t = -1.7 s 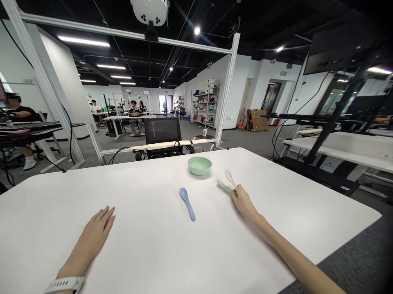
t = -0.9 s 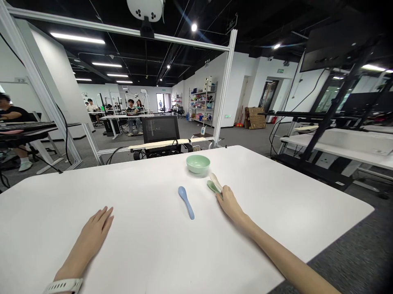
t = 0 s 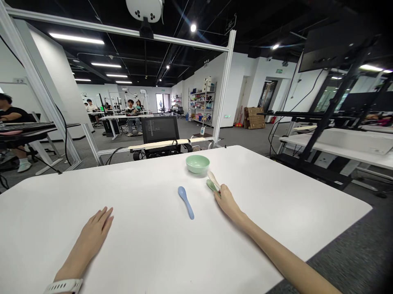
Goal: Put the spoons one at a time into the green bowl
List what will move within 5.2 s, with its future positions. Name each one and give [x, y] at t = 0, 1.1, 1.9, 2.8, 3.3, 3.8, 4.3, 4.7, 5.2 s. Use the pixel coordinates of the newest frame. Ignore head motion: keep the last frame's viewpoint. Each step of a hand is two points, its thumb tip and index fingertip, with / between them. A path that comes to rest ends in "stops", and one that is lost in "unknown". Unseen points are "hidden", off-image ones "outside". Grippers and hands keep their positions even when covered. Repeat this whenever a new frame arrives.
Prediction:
beige spoon: [215, 181] [239, 183] stops
right hand: [216, 191]/[219, 193] [241, 183]/[241, 185] [243, 182]/[243, 184] [244, 183]/[243, 184] [244, 183]/[243, 183] [230, 180]/[226, 176] [221, 183]/[217, 182] [221, 183]/[217, 182] [243, 182]/[243, 182]

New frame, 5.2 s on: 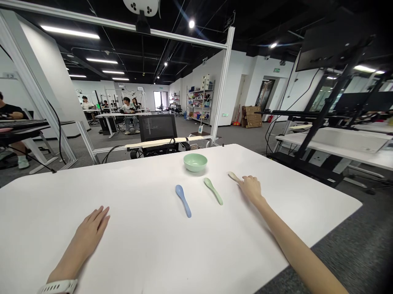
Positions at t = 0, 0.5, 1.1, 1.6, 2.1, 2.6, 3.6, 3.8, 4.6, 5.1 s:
beige spoon: [238, 180] [216, 160] [198, 162] [199, 165] [199, 165] [200, 165] [233, 174] [234, 179] stops
green spoon: [214, 191] [214, 191] [214, 191] [214, 191] [214, 191] [214, 191] [214, 191] [214, 191] [210, 187] [177, 204]
left hand: [107, 218]/[108, 208] [107, 218]/[108, 209] [108, 217]/[108, 209] [108, 218]/[108, 209] [107, 218]/[108, 209] [107, 218]/[108, 209] [108, 219]/[109, 209] [108, 219]/[108, 209] [146, 202]/[148, 200] [176, 192]/[172, 204]
right hand: [240, 180]/[240, 181] [218, 160]/[218, 163] [200, 160]/[202, 161] [224, 178]/[221, 174] [224, 182]/[221, 180] [205, 161]/[206, 162] [237, 167]/[237, 173] [241, 181]/[241, 185] [210, 188]/[209, 182] [182, 196]/[183, 186]

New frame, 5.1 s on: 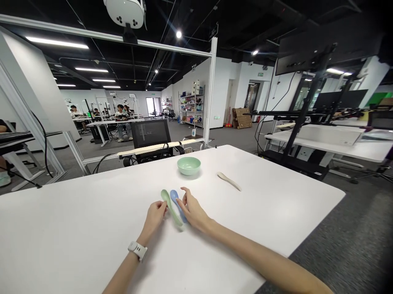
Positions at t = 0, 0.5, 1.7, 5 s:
beige spoon: [228, 180] [228, 180] [228, 180] [199, 162]
green spoon: [172, 210] [180, 206] [181, 206] [176, 203]
blue spoon: [179, 205] [202, 190] [205, 191] [207, 194]
left hand: [170, 198]/[167, 211] [173, 200]/[174, 207] [173, 199]/[175, 206] [85, 239]/[84, 228]
right hand: [176, 202]/[177, 191] [203, 195]/[198, 187] [207, 194]/[204, 185] [201, 163]/[200, 163]

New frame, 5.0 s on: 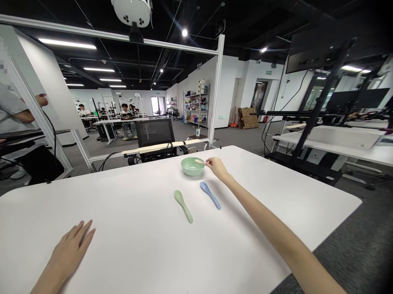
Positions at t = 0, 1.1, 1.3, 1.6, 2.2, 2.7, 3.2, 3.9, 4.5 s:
beige spoon: [203, 163] [197, 168] [197, 168] [197, 168] [196, 168] [190, 158] [168, 198] [179, 208] [181, 208]
green spoon: [184, 206] [184, 206] [184, 206] [184, 206] [184, 206] [184, 206] [184, 206] [194, 188] [235, 181]
left hand: [90, 234]/[90, 224] [90, 236]/[91, 225] [88, 239]/[94, 228] [92, 237]/[94, 229] [91, 236]/[95, 228] [95, 228]/[96, 219] [170, 195]/[173, 210] [173, 201]/[176, 210] [176, 199]/[176, 206]
right hand: [205, 163]/[204, 163] [213, 182]/[208, 179] [214, 189]/[209, 186] [214, 189]/[209, 187] [199, 163]/[199, 165] [194, 159]/[193, 162] [170, 205]/[170, 211] [195, 191]/[191, 190] [232, 179]/[234, 186]

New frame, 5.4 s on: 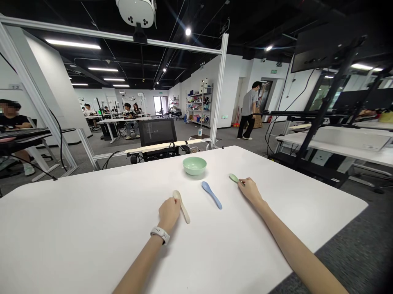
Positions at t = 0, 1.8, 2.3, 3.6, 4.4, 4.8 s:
beige spoon: [182, 207] hidden [182, 206] [182, 206] [181, 203] [195, 165]
right hand: [237, 180]/[237, 183] [240, 182]/[238, 181] [239, 182]/[238, 181] [219, 184]/[215, 182] [181, 208]/[180, 204] [198, 167]/[195, 168]

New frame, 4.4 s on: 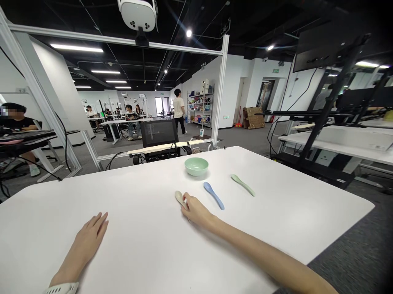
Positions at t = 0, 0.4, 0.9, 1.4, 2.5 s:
beige spoon: [183, 203] [197, 166] [198, 167] stops
right hand: [183, 209]/[182, 205] [199, 168]/[197, 169] [201, 165]/[200, 166] [216, 172]/[213, 169] [212, 166]/[210, 165]

